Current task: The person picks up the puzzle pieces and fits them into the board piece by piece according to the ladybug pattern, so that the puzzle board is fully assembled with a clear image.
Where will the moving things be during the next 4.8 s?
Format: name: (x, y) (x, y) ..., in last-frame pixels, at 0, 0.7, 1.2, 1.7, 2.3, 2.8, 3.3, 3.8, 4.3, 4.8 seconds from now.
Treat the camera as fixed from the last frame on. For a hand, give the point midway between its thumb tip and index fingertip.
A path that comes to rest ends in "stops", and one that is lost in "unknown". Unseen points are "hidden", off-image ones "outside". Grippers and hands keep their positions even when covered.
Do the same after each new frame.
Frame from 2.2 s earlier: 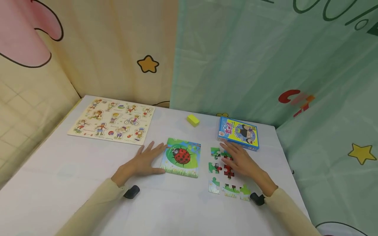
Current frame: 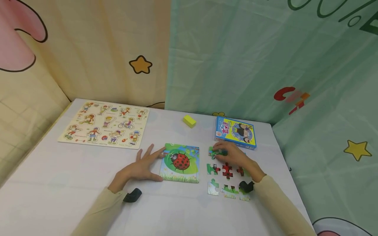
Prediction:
green corner puzzle piece: (214, 152) (197, 152) (181, 151) (171, 149) stops
right hand: (212, 155) (197, 154) (182, 153) (173, 153) (170, 153) (170, 154) (170, 154) (179, 148) (201, 146) (218, 153)

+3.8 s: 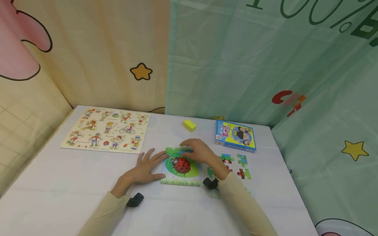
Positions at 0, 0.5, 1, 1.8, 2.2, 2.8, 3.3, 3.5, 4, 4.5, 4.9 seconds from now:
blue, green and red edge puzzle piece: (227, 158) (227, 158) (227, 158) (226, 158) (226, 158) (226, 158) (225, 158) (224, 157) (224, 156) (218, 156) (210, 156)
right hand: (179, 151) (201, 149) (218, 155) (227, 160) (227, 160) (227, 160) (227, 159) (227, 159) (225, 159) (219, 158) (212, 159)

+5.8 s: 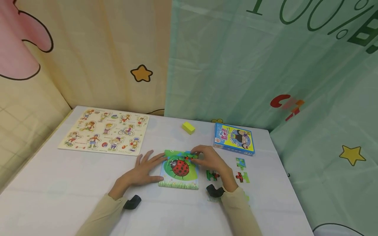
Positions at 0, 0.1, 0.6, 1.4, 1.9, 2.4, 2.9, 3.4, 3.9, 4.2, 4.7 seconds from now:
blue, green and red edge puzzle piece: (189, 156) (185, 156) (181, 156) stops
right hand: (189, 159) (186, 159) (183, 161) (181, 161) (181, 161) (181, 161) (182, 160) (191, 156) (214, 156) (223, 159) (232, 161)

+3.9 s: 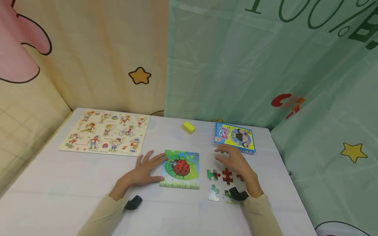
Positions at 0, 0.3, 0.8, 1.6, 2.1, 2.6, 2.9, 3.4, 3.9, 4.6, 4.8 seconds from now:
blue and green corner puzzle piece: (241, 161) (241, 161) (241, 161) (241, 161) (242, 161) (242, 161) (240, 160) (231, 158) (222, 157) (203, 158) (199, 158)
right hand: (214, 156) (224, 158) (233, 161) (238, 162) (238, 163) (238, 163) (236, 160) (227, 160) (218, 159) (199, 160) (194, 160)

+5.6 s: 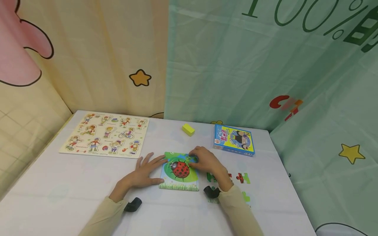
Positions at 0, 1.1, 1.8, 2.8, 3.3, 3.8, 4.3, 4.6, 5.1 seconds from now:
right hand: (187, 162) (186, 163) (188, 163) (212, 175) (213, 176) (213, 177) (212, 178) (211, 177) (207, 176)

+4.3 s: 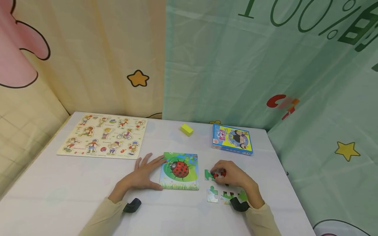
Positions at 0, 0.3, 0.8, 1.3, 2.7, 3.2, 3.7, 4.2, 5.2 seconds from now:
ladybug head puzzle piece: (210, 174) (209, 174) (205, 173) (193, 171) (171, 169) stops
right hand: (211, 178) (210, 177) (206, 176) (196, 176) (171, 172) (170, 172) (171, 171) (172, 171) (218, 177)

